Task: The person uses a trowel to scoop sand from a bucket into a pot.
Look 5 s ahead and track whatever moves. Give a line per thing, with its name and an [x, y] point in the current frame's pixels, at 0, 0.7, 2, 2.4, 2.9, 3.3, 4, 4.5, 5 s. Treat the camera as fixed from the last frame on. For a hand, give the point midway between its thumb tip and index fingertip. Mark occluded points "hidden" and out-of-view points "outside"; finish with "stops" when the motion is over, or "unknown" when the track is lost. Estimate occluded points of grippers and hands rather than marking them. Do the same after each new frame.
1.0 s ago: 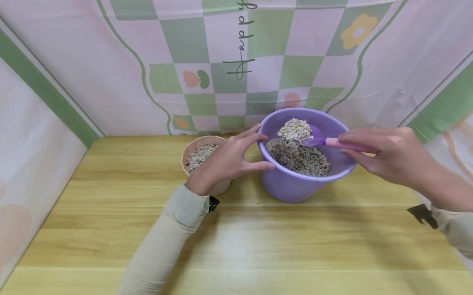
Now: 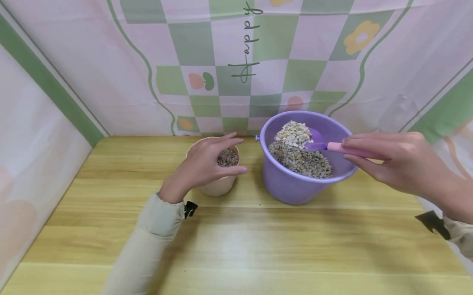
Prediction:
purple trowel with pink handle: [326, 146] [309, 148] [254, 155] [242, 152] [236, 153] [232, 151] [224, 149] [222, 146] [226, 140]
left hand: [255, 157] [223, 158] [218, 161] [213, 160] stops
right hand: [355, 154] [339, 158] [274, 160] [260, 157] [255, 156] [253, 154] [243, 152] [237, 148] [240, 143]

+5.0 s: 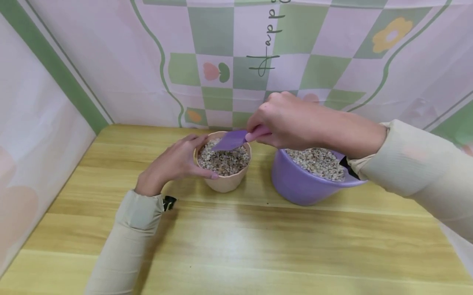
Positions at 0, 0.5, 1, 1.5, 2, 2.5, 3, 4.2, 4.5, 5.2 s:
purple trowel with pink handle: [245, 137] [271, 130] [327, 120] [359, 134] [368, 141] [365, 148] [365, 157] [356, 167] [352, 168] [347, 170]
left hand: [224, 155] [225, 156] [226, 157] [227, 156] [234, 151] [258, 147] [296, 148] [308, 158] [306, 162] [305, 163]
right hand: [261, 141] [289, 133] [352, 129] [386, 142] [396, 148] [390, 155] [384, 161] [372, 170] [365, 172] [359, 174]

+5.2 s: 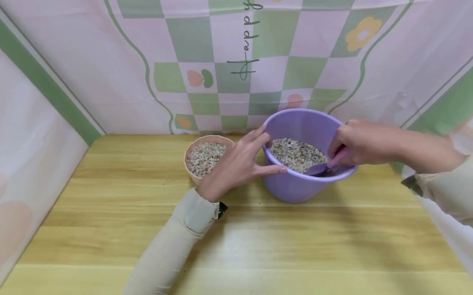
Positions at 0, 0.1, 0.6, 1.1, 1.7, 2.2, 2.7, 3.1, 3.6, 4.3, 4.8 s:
purple trowel with pink handle: [328, 166] [326, 166] [325, 165] [322, 166] [316, 162] [312, 158] [308, 155] [308, 155] [306, 152] [305, 150] [306, 148]
right hand: [340, 169] [340, 169] [339, 169] [335, 170] [328, 166] [325, 162] [324, 161] [323, 160] [322, 157] [323, 154] [323, 153]

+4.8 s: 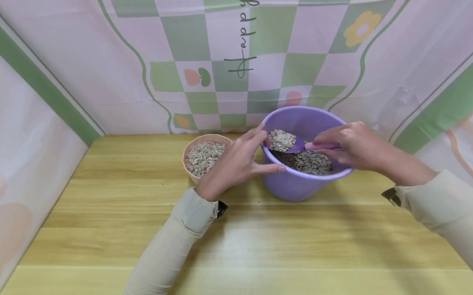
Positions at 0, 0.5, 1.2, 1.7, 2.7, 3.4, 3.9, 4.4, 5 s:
purple trowel with pink handle: [305, 146] [306, 144] [312, 143] [316, 142] [326, 142] [319, 139] [312, 136] [291, 139] [268, 147]
left hand: [285, 159] [285, 159] [285, 160] [285, 160] [283, 161] [267, 152] [226, 149] [214, 159] [212, 162]
right hand: [322, 151] [325, 149] [334, 149] [339, 150] [356, 149] [349, 147] [340, 145] [321, 148] [290, 153]

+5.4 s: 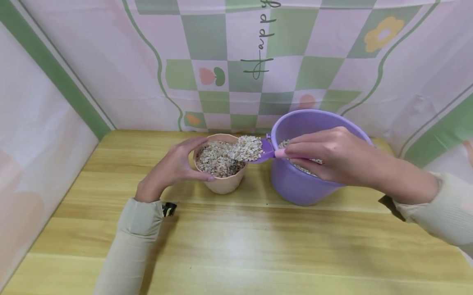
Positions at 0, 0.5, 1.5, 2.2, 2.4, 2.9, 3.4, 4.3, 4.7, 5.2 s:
purple trowel with pink handle: [273, 153] [262, 156] [250, 149] [245, 144] [246, 142] [255, 139] [285, 130] [342, 138] [344, 153] [349, 165]
right hand: [294, 159] [281, 162] [273, 153] [258, 145] [259, 144] [270, 143] [303, 136] [365, 143] [364, 156] [365, 167]

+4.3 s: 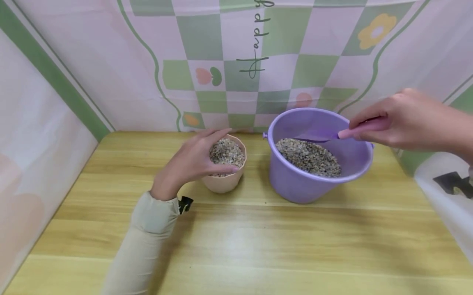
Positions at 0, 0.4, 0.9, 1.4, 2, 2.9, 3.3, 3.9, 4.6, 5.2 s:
purple trowel with pink handle: [337, 135] [339, 150] [344, 162] [343, 165] [332, 166] [330, 166] [329, 166] [326, 165] [320, 160] [317, 156]
left hand: [244, 150] [270, 148] [294, 151] [295, 160] stops
right hand: [359, 140] [360, 153] [360, 164] [358, 167] [347, 169] [346, 171] [341, 171] [339, 168] [335, 164] [333, 160]

